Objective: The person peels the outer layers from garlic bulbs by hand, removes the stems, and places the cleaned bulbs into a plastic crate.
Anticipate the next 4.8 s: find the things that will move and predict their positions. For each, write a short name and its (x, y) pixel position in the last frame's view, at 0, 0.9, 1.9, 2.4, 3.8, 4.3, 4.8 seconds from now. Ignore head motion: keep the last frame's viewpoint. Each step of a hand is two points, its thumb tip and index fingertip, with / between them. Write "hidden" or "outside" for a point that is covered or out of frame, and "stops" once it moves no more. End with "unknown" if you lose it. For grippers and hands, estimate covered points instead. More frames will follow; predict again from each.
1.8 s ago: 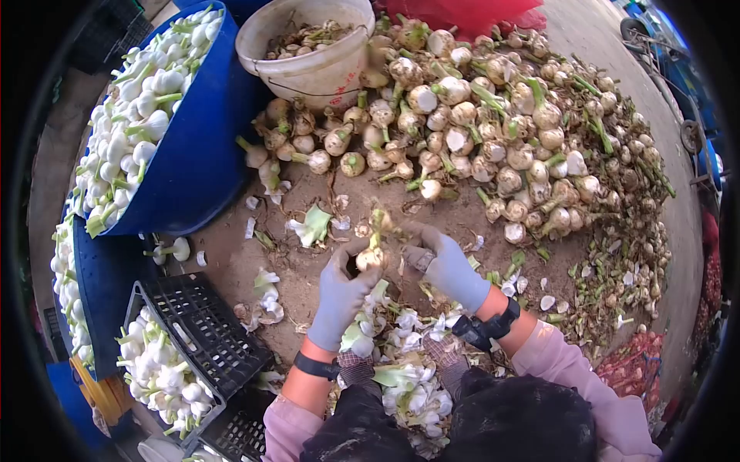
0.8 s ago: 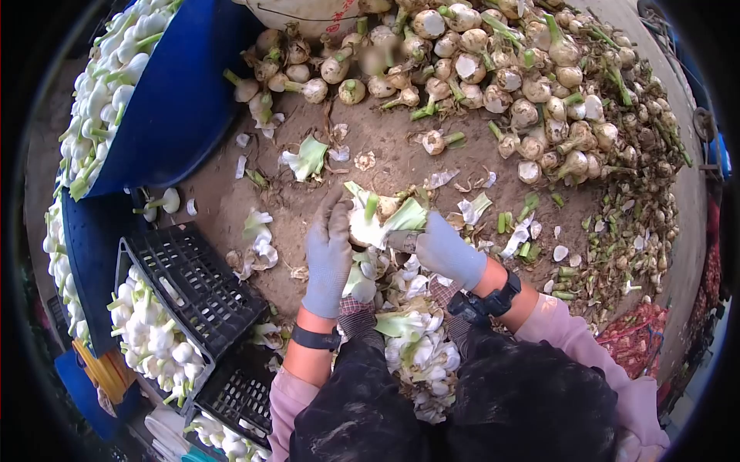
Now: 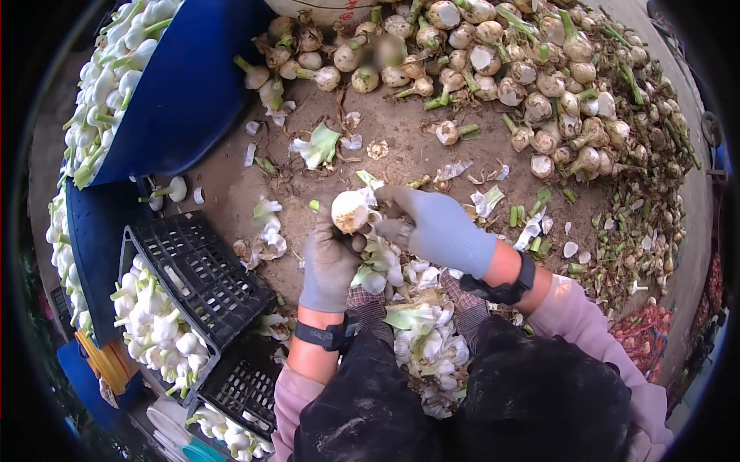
garlic bulb with green stem: (400, 198) (395, 203) (380, 209) (381, 219) hidden hidden hidden
garlic bulb with green stem: (446, 133) (446, 133) (446, 133) (446, 133) (405, 209) (398, 209) (390, 221)
left hand: (323, 201)/(347, 198) (397, 196)/(385, 169) (384, 217)/(378, 183) (401, 217)/(400, 214) (414, 220)/(395, 187) (394, 208)/(392, 179) (411, 217)/(409, 216)
right hand: (378, 232)/(386, 204) (426, 190)/(419, 181) (414, 208)/(415, 196) (410, 231)/(403, 218) (425, 203)/(422, 218) (412, 214)/(409, 204) (416, 242)/(409, 228)

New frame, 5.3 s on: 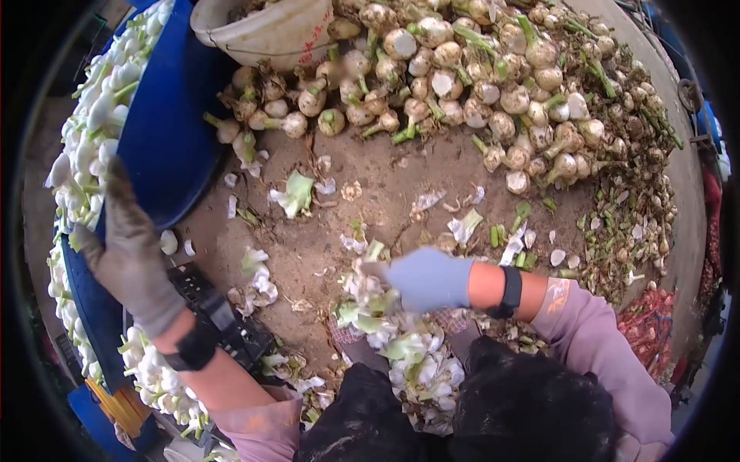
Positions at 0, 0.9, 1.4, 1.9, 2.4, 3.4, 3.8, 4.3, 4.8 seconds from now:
small garlic bulb with thin stem: (387, 121) (363, 252) (374, 267) (366, 259) (367, 265) hidden hidden hidden hidden
small garlic bulb with green stem: hidden hidden hidden hidden hidden (354, 221) (371, 255) (368, 264) (364, 260)
left hand: (90, 216)/(105, 164) (376, 264)/(357, 236) (385, 276)/(365, 252) (364, 265)/(368, 249) (359, 257)/(362, 243) (356, 239)/(342, 208) (379, 269)/(368, 234) (356, 265)/(374, 248) (349, 243)/(341, 227)
right hand: (401, 287)/(373, 268) (373, 240)/(381, 254) (393, 257)/(398, 255) (395, 262)/(391, 256) (416, 251)/(404, 235) (355, 217)/(354, 220) (383, 250)/(378, 250) (396, 260)/(389, 240) (388, 274)/(380, 263)

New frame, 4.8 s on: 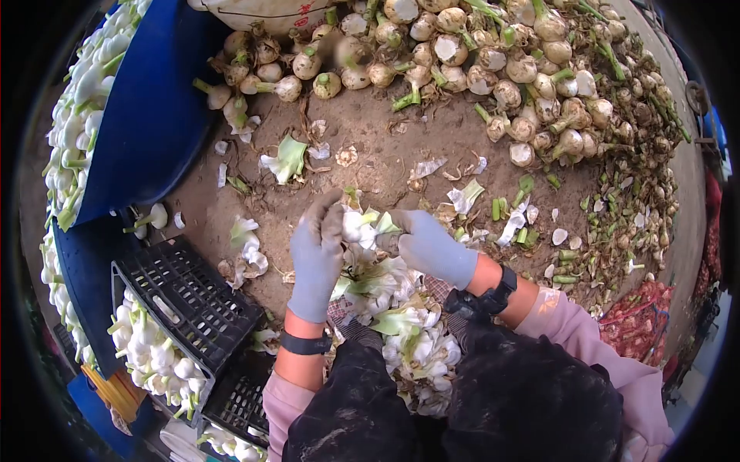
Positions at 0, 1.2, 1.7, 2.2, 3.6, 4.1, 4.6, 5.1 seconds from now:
garlic bulb with long pale stem: hidden hidden hidden hidden (381, 230) (373, 228) (370, 225) (365, 227)
green garlic stem piece: (406, 102) (397, 134) (526, 180) hidden hidden hidden hidden hidden
left hand: (342, 208)/(334, 192) (363, 194)/(339, 165) (442, 301)/(452, 268) (430, 308)/(432, 293) (397, 243)/(376, 202) (386, 240)/(371, 211) (365, 231)/(357, 216) (365, 243)/(355, 224)
right hand: (383, 243)/(375, 232) (400, 146)/(399, 136) (530, 181)/(523, 172) (519, 139)/(516, 125) (403, 228)/(395, 216) (409, 239)/(396, 224) (397, 238)/(387, 230) (410, 223)/(405, 206)

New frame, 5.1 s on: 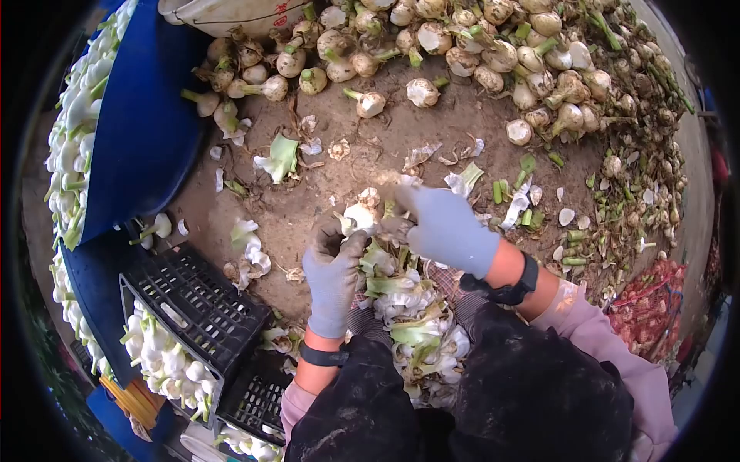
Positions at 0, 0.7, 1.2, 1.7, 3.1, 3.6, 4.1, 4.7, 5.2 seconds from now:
garlic bulb with long pale stem: (358, 219) (338, 214) (67, 144) hidden hidden hidden hidden hidden hidden
garlic bulb with green stem: (423, 91) (423, 91) (423, 91) (348, 198) (357, 234) (332, 216) hidden hidden hidden
garlic bulb with green stem: (370, 104) (370, 104) (370, 104) (370, 104) (370, 104) (370, 104) (370, 104) (363, 210) (346, 224)
left hand: (358, 236)/(348, 217) (318, 225)/(322, 208) (94, 213)/(119, 144) (368, 198)/(353, 172) (338, 215)/(349, 207) (290, 205)/(320, 195) (88, 201)/(94, 159) (360, 221)/(340, 188) (333, 226)/(332, 196)
right hand: (403, 212)/(397, 195) (432, 228)/(432, 221) (420, 156)/(407, 133) (382, 183)/(375, 164) (403, 208)/(405, 201) (360, 216)/(350, 182) (376, 149)/(357, 133) (360, 194)/(357, 189) (376, 217)/(377, 200)

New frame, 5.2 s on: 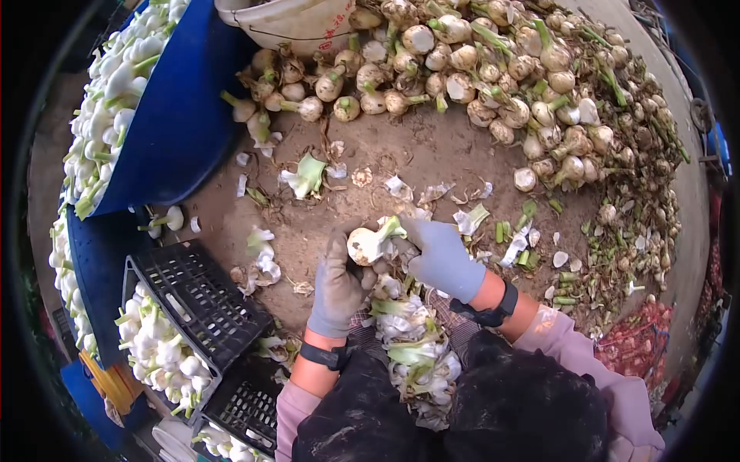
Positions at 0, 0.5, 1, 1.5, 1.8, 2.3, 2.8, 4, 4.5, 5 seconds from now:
garlic bulb with green stem: (365, 246) (361, 244) (334, 227) (276, 176) (75, 62) hidden hidden hidden hidden hidden
garlic bulb with green stem: (397, 102) (397, 102) (397, 102) (397, 102) (397, 102) (374, 218) (369, 222) hidden hidden hidden
garlic bulb with green stem: (372, 102) (372, 102) (372, 102) (372, 102) (372, 102) (372, 102) (372, 102) (373, 101) (371, 212) (368, 252)
left hand: (359, 245)/(359, 219) (359, 228)/(356, 214) (308, 217)/(329, 209) (224, 172)/(247, 158) (223, 137)/(242, 110) (385, 225)/(369, 186) (347, 215)/(373, 195) (123, 138)/(145, 106) (370, 228)/(352, 188) (382, 276)/(366, 229)
right hand: (395, 243)/(397, 228) (390, 255)/(385, 244) (401, 341)/(390, 328) (384, 281)/(369, 275) (413, 111)/(404, 91) (381, 190)/(380, 198) (398, 226)/(401, 215) (376, 126)/(376, 103) (370, 191)/(366, 187) (384, 244)/(389, 241)

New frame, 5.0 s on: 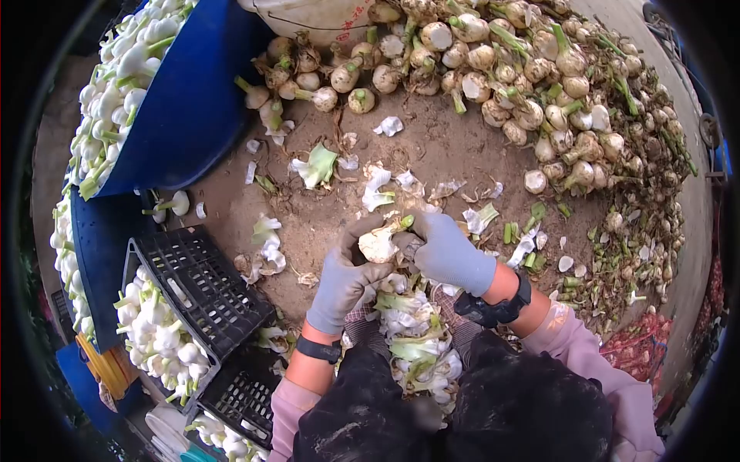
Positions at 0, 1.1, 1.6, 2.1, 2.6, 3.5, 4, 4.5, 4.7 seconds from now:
garlic bulb with green stem: (377, 245) (374, 243) (314, 218) (326, 225) (93, 49) hidden hidden hidden hidden
garlic bulb with short green stem: (361, 100) (361, 100) (361, 100) (361, 100) (361, 100) (368, 219) (382, 238) (151, 111) hidden
left hand: (391, 269)/(377, 221) (365, 230)/(363, 213) (291, 200)/(313, 188) (294, 196)/(322, 195) (196, 101)/(209, 80) (382, 223)/(378, 188) (402, 226)/(399, 210) (151, 136)/(178, 93) (345, 149)/(359, 131)
right hand: (395, 237)/(400, 235) (397, 254)/(390, 243) (430, 284)/(416, 267) (393, 249)/(376, 243) (368, 107)/(361, 85) (407, 220)/(408, 207) (421, 251)/(408, 241) (472, 282)/(455, 253) (523, 194)/(524, 174)

